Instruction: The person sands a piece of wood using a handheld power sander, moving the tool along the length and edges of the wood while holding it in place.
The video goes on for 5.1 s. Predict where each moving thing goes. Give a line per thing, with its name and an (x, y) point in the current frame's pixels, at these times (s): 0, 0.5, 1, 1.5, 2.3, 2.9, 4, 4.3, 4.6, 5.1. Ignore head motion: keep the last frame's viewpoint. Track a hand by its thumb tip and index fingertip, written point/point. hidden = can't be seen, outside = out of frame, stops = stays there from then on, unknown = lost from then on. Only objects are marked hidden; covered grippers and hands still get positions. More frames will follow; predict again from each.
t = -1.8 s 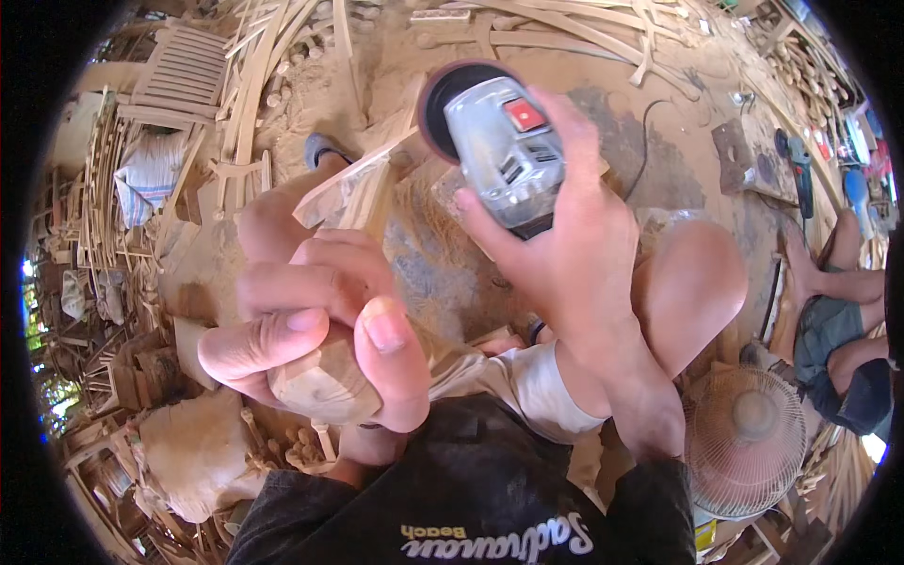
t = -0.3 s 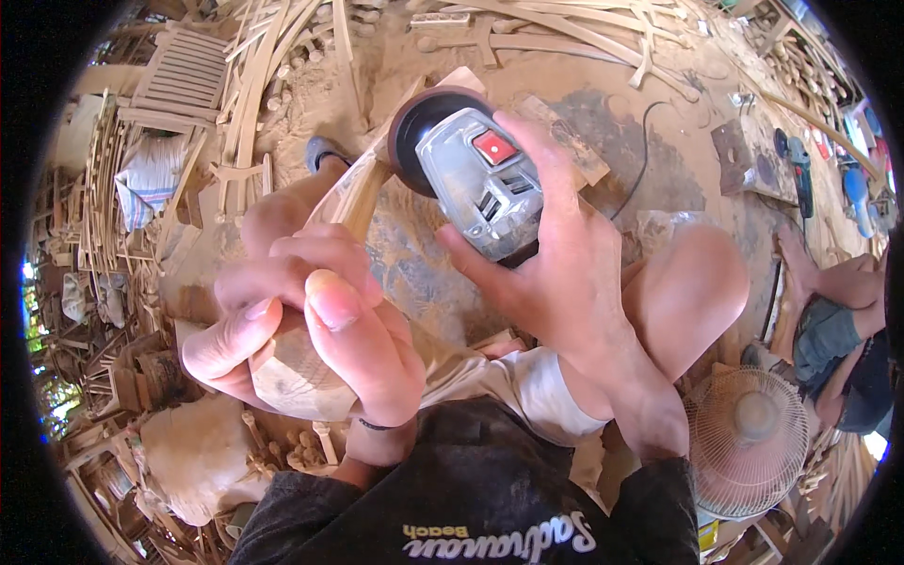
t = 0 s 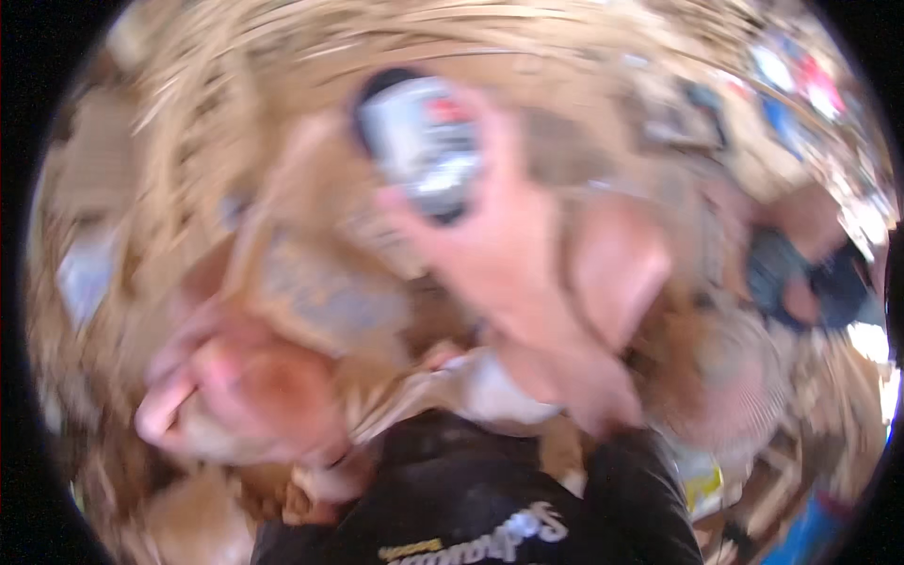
angle grinder with sanding disc: (424, 148) (495, 151) (560, 141) (576, 161) (585, 172) (424, 250) (387, 276) (409, 264) (409, 268) (427, 215)
wooden sword with crossguard: (261, 240) (322, 242) (346, 226) (373, 188) (364, 197) (415, 182) (415, 193) (416, 194) (413, 197) (406, 216)
left hand: (221, 382)/(182, 343) (275, 387)/(285, 336) (397, 413)/(370, 375) (414, 335)/(398, 326) (387, 309)/(390, 321) (384, 298)/(396, 315) (384, 299)/(395, 316) stops
right hand: (393, 197)/(458, 98) (463, 186)/(537, 124) (516, 152)/(590, 119) (538, 157)/(604, 124) (564, 176)/(608, 155) (428, 274)/(420, 218) (401, 299)/(381, 250) (416, 288)/(404, 236) (420, 291)/(407, 240) (427, 237)/(433, 192)

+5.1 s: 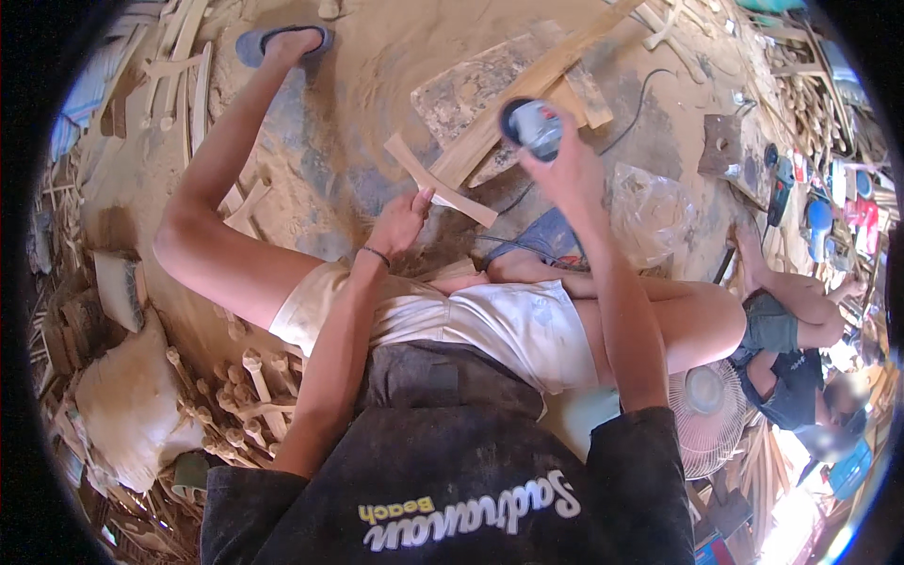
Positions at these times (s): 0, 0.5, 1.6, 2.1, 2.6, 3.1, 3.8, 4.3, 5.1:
angle grinder with sanding disc: (537, 131) (701, 171) (642, 159) (615, 157) (614, 144) (610, 136) (615, 128) (634, 116) (623, 97)
wooden sword with crossguard: (497, 116) (530, 76) (748, 11) (751, 34) (704, 22) (689, 29) (541, 82) (521, 86) (498, 114)
left hand: (428, 188)/(423, 217) (527, 110)/(498, 70) (733, 89)/(759, 20) (752, 106)/(765, 30) (725, 73)/(750, 14) (721, 71)/(746, 1) (733, 24)/outside unknown
right hand: (525, 152)/(555, 113) (684, 154)/(720, 159) (631, 193)/(671, 122) (609, 189)/(637, 105) (612, 185)/(649, 111) (611, 171)/(645, 92) (613, 162)/(650, 100) (622, 150)/(666, 87) (615, 131)/(670, 85)

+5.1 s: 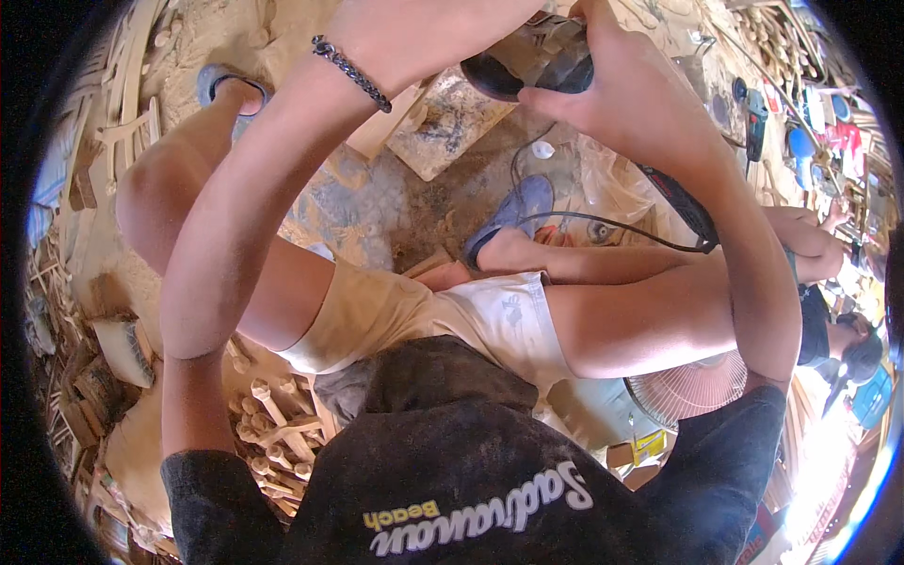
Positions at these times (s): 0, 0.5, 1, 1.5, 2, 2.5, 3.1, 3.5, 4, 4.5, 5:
angle grinder with sanding disc: (544, 59) (553, 46) (564, 89) (525, 114) (530, 110) (520, 104) (512, 95) (510, 94) (547, 81) (705, 129) (672, 135)
wooden sword with crossguard: (390, 124) (385, 123) (393, 79) outside (411, 96) (416, 26) (395, 55) (395, 47) (413, 31) outside (433, 33)
right hand: (538, 100)/(597, 34) (549, 87)/(602, 25) (561, 134)/(588, 55) (533, 157)/(562, 76) (537, 153)/(571, 75) (525, 152)/(556, 69) (517, 145)/(549, 62) (517, 144)/(548, 63) (546, 127)/(584, 53) (688, 116)/(716, 119) (655, 126)/(683, 123)

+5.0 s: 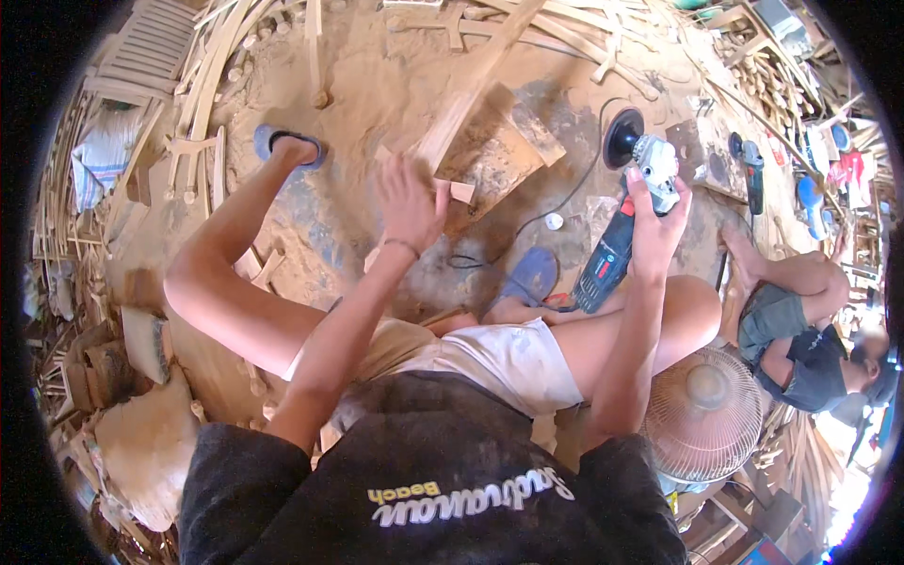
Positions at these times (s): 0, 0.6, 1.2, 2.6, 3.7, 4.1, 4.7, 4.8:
angle grinder with sanding disc: (646, 181) (517, 173) (451, 220) (479, 206) (566, 106) (524, 139) (557, 134) (566, 130)
wooden sword with crossguard: (455, 110) (444, 142) (494, 170) (472, 175) (476, 178) (474, 172) (478, 181) (478, 182)
left hand: (445, 188)/(408, 153) (392, 257)/(380, 257) (400, 279)/(392, 274) (394, 271)/(388, 270) (395, 280)/(387, 275) (395, 272)/(389, 268) (382, 283)/(375, 275) (381, 283)/(374, 274)
right hand: (627, 174)/(658, 171) (503, 196)/(528, 143) (452, 243)/(452, 195) (476, 224)/(502, 186) (551, 120)/(592, 108) (513, 155)/(551, 137) (546, 150)/(584, 135) (553, 144)/(592, 130)

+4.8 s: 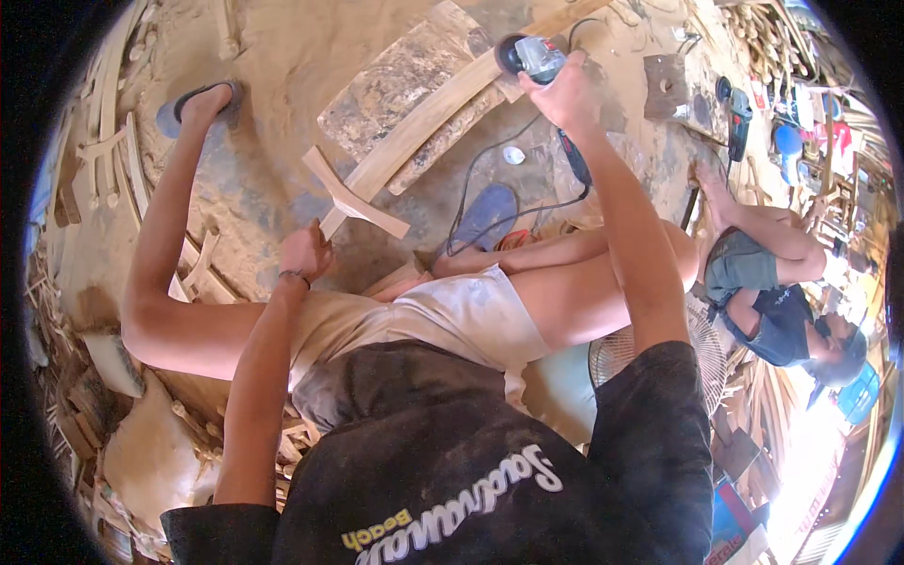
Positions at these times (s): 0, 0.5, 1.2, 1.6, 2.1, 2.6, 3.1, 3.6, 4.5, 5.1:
angle grinder with sanding disc: (538, 61) (480, 72) (554, 72) (532, 76) (494, 88) (582, 66) (470, 91) (617, 75) (412, 180) (405, 190)
wooden sword with crossguard: (428, 116) (408, 113) (395, 116) (393, 116) (377, 122) (385, 124) (357, 137) (396, 129) (442, 101) (434, 108)
left hand: (328, 243)/(319, 234) (294, 229)/(289, 221) (240, 258)/(236, 239) (233, 258)/(233, 243) (217, 276)/(220, 268) (218, 273)/(221, 265) (208, 294)/(204, 289) (223, 272)/(221, 267) (350, 218)/(346, 252) (354, 218)/(347, 252)
right hand: (521, 77)/(570, 63) (476, 94)/(522, 71) (540, 88)/(586, 84) (511, 90)/(559, 77) (486, 112)/(533, 92) (562, 77)/(604, 79) (461, 118)/(505, 92) (592, 74)/(619, 86) (419, 212)/(427, 146) (413, 221)/(421, 158)

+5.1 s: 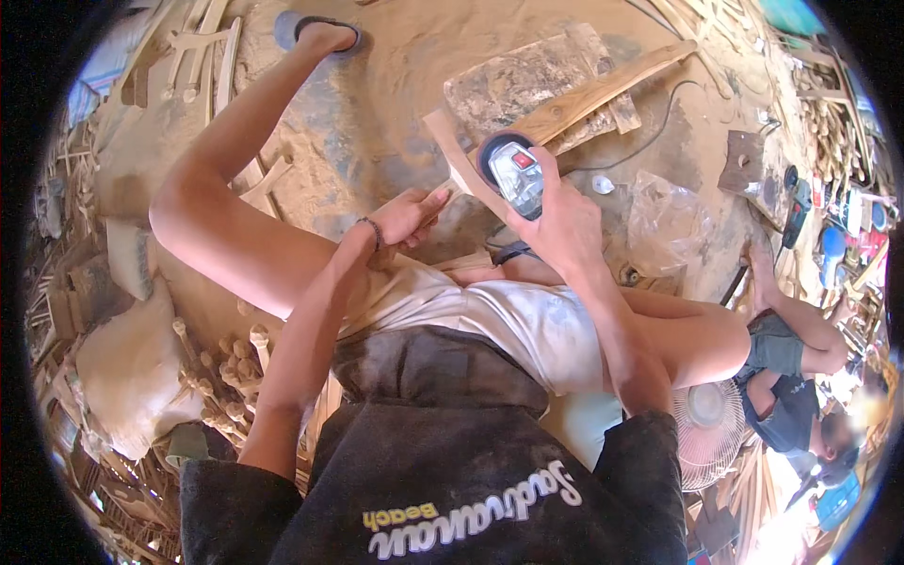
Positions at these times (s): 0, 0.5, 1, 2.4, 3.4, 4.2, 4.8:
angle grinder with sanding disc: (516, 177) (514, 158) (523, 173) (542, 126) (633, 91) (675, 113) (586, 132)
wooden sword with crossguard: (558, 113) (561, 113) (556, 117) (549, 100) (533, 115) (512, 132) (478, 133)
left hand: (449, 190)/(430, 221) (450, 192)/(432, 222) (445, 190)/(428, 219) (430, 185)/(418, 213) (424, 177)/(404, 205) (379, 194)/(370, 217) (334, 190)/(315, 211)
right hand: (513, 209)/(540, 152) (509, 183)/(543, 136) (518, 197)/(549, 152) (531, 156)/(578, 129) (628, 104)/(659, 96) (653, 118)/(688, 128) (571, 152)/(618, 141)

